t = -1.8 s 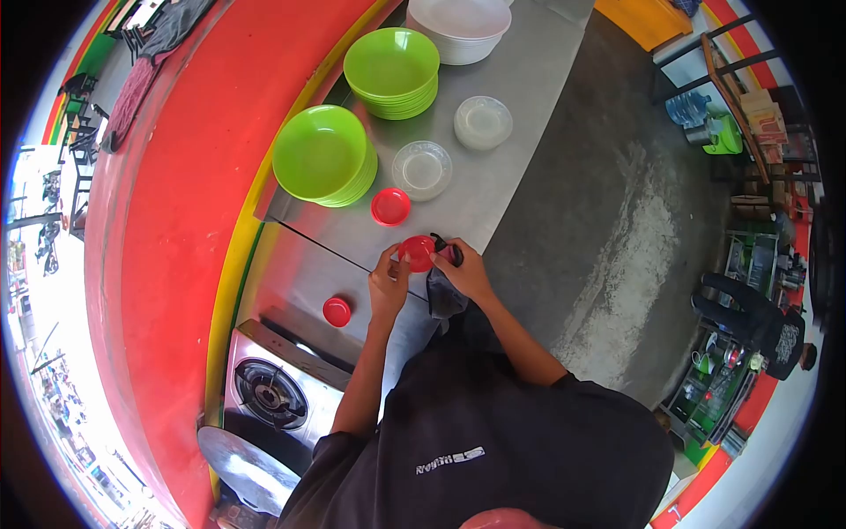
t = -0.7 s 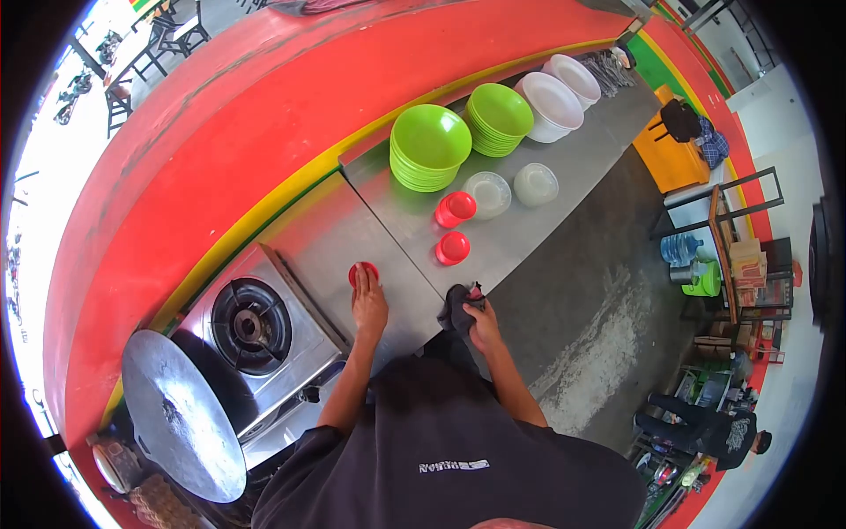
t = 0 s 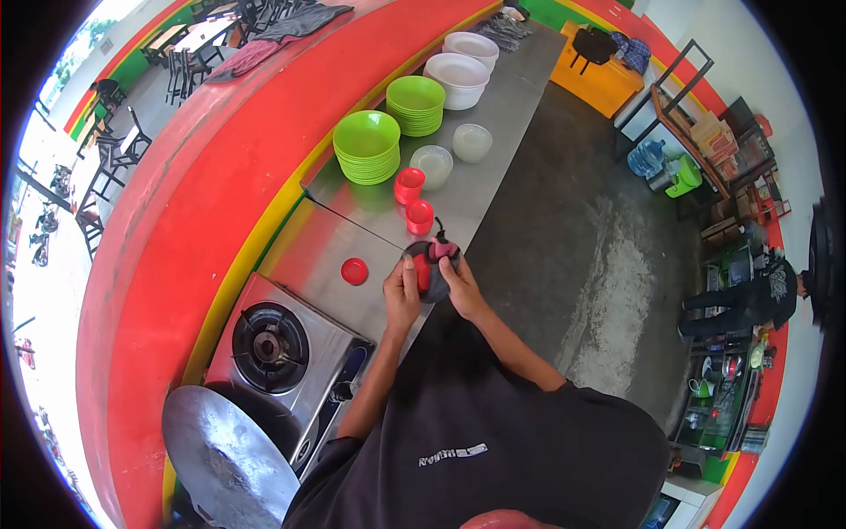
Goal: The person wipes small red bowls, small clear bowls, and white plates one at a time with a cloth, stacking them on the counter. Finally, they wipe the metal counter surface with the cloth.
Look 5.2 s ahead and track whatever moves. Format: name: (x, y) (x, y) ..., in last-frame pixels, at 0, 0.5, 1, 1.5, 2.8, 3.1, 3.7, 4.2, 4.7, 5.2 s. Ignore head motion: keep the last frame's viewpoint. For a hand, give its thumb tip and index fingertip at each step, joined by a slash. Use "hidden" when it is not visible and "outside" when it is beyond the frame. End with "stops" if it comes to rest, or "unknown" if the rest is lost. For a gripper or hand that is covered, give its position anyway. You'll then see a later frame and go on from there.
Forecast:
dark gray and pink cloth: (435, 264) (491, 306) (580, 345) (587, 360) (574, 353) (581, 351) (586, 364) stops
small red bowl: (420, 272) (486, 280) (575, 326) (589, 345) (569, 346) (572, 348) (571, 360) (586, 365) (583, 367) (577, 363)
left hand: (407, 261)/(418, 276) (470, 275)/(483, 283) (569, 326)/(566, 341) (591, 344)/(587, 352) (565, 344)/(567, 354) (562, 347)/(564, 355) (566, 361)/(567, 354) (590, 363)/(586, 357) (584, 364)/(581, 358) (574, 361)/(573, 354)
right hand: (442, 257)/(434, 244) (507, 246)/(492, 245) (595, 294)/(582, 292) (600, 316)/(588, 316) (580, 317)/(570, 316) (585, 330)/(575, 323) (581, 353)/(577, 335) (589, 358)/(589, 340) (589, 361)/(586, 343) (583, 358)/(581, 342)

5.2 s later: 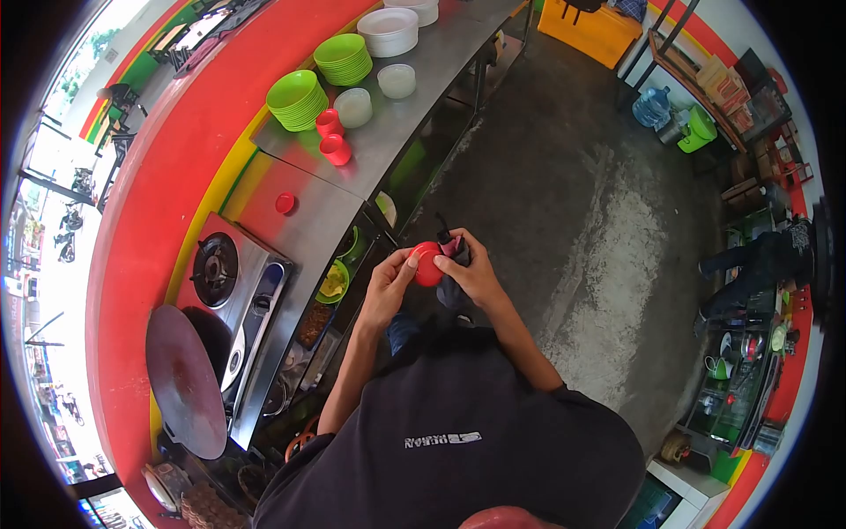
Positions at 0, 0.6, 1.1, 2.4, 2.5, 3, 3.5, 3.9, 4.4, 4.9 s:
dark gray and pink cloth: (452, 278) (432, 269) (442, 277) (432, 294) (431, 293) (412, 279) (344, 212) (312, 198) (321, 189) (343, 153)
small red bowl: (427, 263) (407, 258) (417, 266) (407, 281) (406, 280) (386, 265) (298, 206) (266, 184) (308, 168) (328, 141)
left hand: (413, 256)/(427, 254) (392, 253)/(407, 250) (403, 261)/(416, 257) (393, 277)/(406, 270) (392, 276)/(405, 271) (371, 261)/(384, 256) (284, 205)/(298, 203) (254, 181)/(266, 181) (294, 172)/(298, 170) (314, 139)/(313, 140)
right hand: (436, 258)/(441, 241) (417, 252)/(420, 236) (426, 260)/(431, 246) (414, 277)/(422, 260) (413, 277)/(420, 260) (396, 254)/(402, 244) (354, 183)/(354, 182) (318, 170)/(321, 185) (323, 155)/(320, 179) (332, 135)/(338, 145)

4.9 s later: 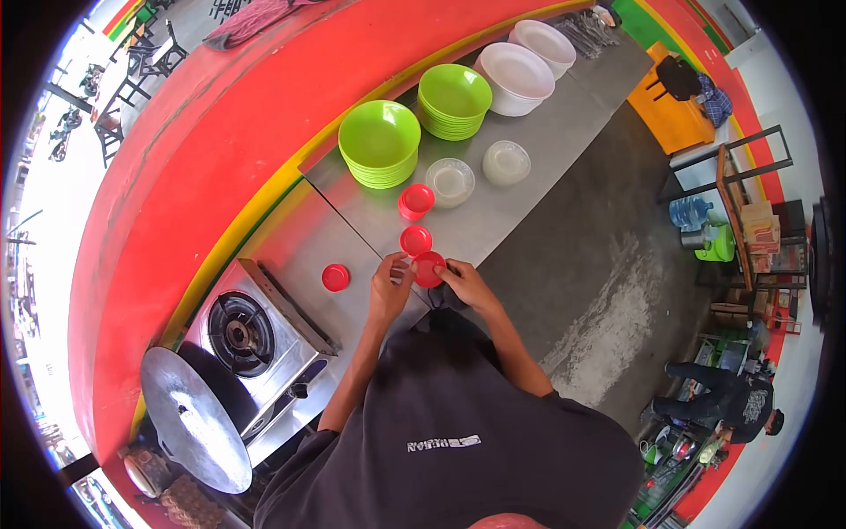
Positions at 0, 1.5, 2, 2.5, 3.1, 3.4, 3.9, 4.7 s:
dark gray and pink cloth: (446, 296) (462, 260) (428, 297) (408, 360) (427, 370) (431, 358) (424, 355) (427, 343)
small red bowl: (428, 270) (415, 241) stops
small red bowl: (336, 278) (336, 274) (401, 298) (406, 332) (411, 371) (412, 365) (404, 364) (406, 337)
left hand: (414, 267)/(410, 260) (347, 278)/(334, 269) (399, 296)/(408, 300) (410, 335)/(402, 350) (427, 343)/(416, 364) (430, 341)/(411, 360) (417, 335)/(410, 357) (391, 331)/(400, 341)
right hand: (437, 266)/(436, 273) (466, 233)/(468, 228) (435, 306)/(448, 264) (425, 336)/(418, 332) (448, 340)/(435, 333) (448, 335)/(439, 327) (430, 336)/(426, 327) (439, 319)/(440, 310)

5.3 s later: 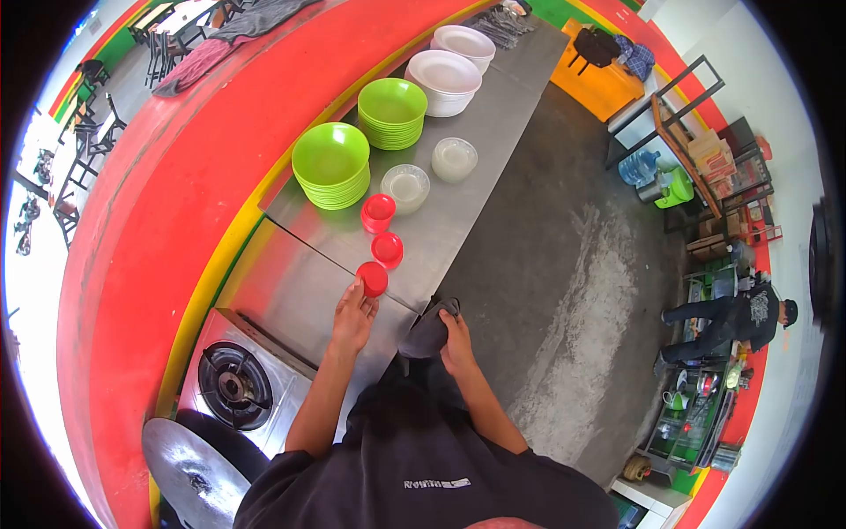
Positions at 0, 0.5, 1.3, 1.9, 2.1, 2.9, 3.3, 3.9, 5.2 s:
dark gray and pink cloth: (428, 331) (442, 294) (420, 273) (423, 270) (419, 277) (393, 319) (355, 343) (311, 332) (397, 261)
small red bowl: (371, 279) (388, 246) hidden hidden hidden hidden hidden hidden hidden
stack of small red bowls: (387, 251) (387, 251) (392, 250) (393, 250) (388, 257) (362, 302) (321, 314) (270, 296) (257, 297)
left hand: (357, 285)/(363, 278) (397, 260)/(394, 254) (413, 249)/(403, 224) (409, 252)/(400, 228) (405, 260)/(395, 235) (377, 307)/(366, 286) (332, 317)/(317, 298) (281, 293)/(262, 280) (362, 229)/(341, 210)
right hand: (443, 311)/(440, 306) (457, 277)/(453, 274) (408, 240)/(401, 250) (414, 235)/(404, 250) (412, 237)/(403, 256) (382, 285)/(372, 296) (339, 302)/(328, 316) (290, 296)/(285, 297) (405, 232)/(396, 232)

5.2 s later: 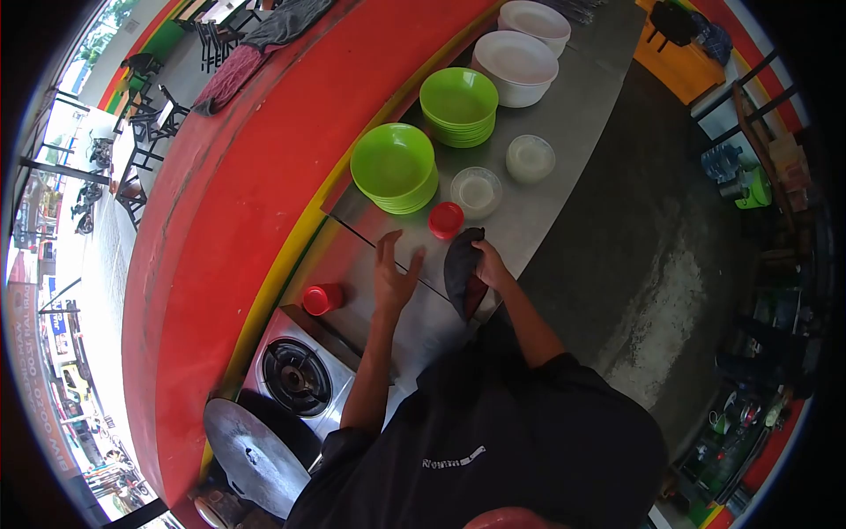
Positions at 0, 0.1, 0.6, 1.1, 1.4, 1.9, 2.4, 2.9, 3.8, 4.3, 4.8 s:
dark gray and pink cloth: (463, 271) (466, 265) (461, 269) (408, 290) (387, 288) (395, 292) (431, 290) (460, 289) (501, 240) (501, 245) (472, 280)
stack of small red bowls: (446, 221) (446, 221) (432, 223) (360, 265) (337, 269) stops
stack of small clear bowls: (476, 192) (476, 192) (476, 192) (476, 192) (476, 192) (476, 192) (476, 192) (476, 192) (474, 192) (470, 205) (421, 275)
left hand: (423, 252)/(401, 232) (456, 235)/(432, 211) (451, 217)/(424, 205) (372, 253)/(345, 252) (345, 255)/(321, 259) (346, 256)/(322, 261) (349, 259)/(318, 261) (371, 282)/(332, 280) (476, 182)/(449, 187) (477, 201)/(449, 201) (420, 274)/(398, 277)
right hand: (473, 242)/(464, 240) (473, 234)/(465, 233) (455, 232)/(449, 232) (381, 263)/(376, 265) (355, 266)/(353, 269) (381, 266)/(378, 260) (427, 261)/(432, 255) (474, 261)/(489, 251) (488, 187)/(495, 195) (483, 200)/(487, 205) (427, 270)/(433, 264)

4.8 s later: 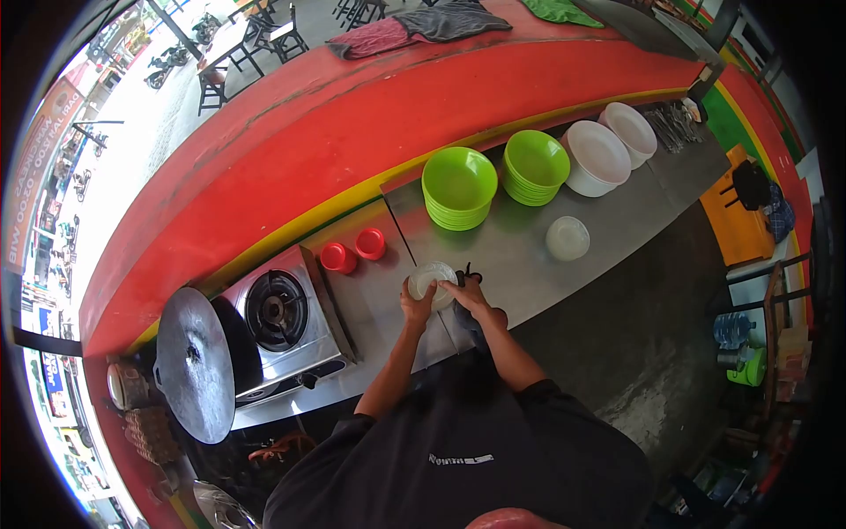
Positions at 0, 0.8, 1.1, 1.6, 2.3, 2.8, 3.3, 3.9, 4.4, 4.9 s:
dark gray and pink cloth: (472, 311) (436, 316) (439, 314) (502, 303) (568, 278) (554, 276) (489, 290) (458, 298) (448, 298) (450, 298)
stack of small clear bowls: (432, 286) (368, 300) stops
stack of small clear bowls: (567, 238) (567, 238) (567, 238) (567, 238) (566, 238) (520, 245) (439, 287) (410, 293) (401, 290) (401, 288)
left hand: (432, 284)/(412, 277) (363, 299)/(347, 294) (359, 298)/(337, 301) (425, 274)/(406, 265) (570, 230)/(549, 225) (517, 244)/(494, 242) (432, 288)/(415, 292) (400, 298)/(384, 298) (389, 294)/(377, 293) (390, 291)/(376, 293)
right hand: (441, 282)/(447, 281) (369, 299)/(393, 291) (402, 283)/(412, 285) (553, 277)/(549, 281) (581, 234)/(579, 243) (533, 238)/(532, 242) (447, 278)/(454, 278) (414, 288)/(423, 285) (403, 285)/(416, 284) (415, 274)/(419, 278)

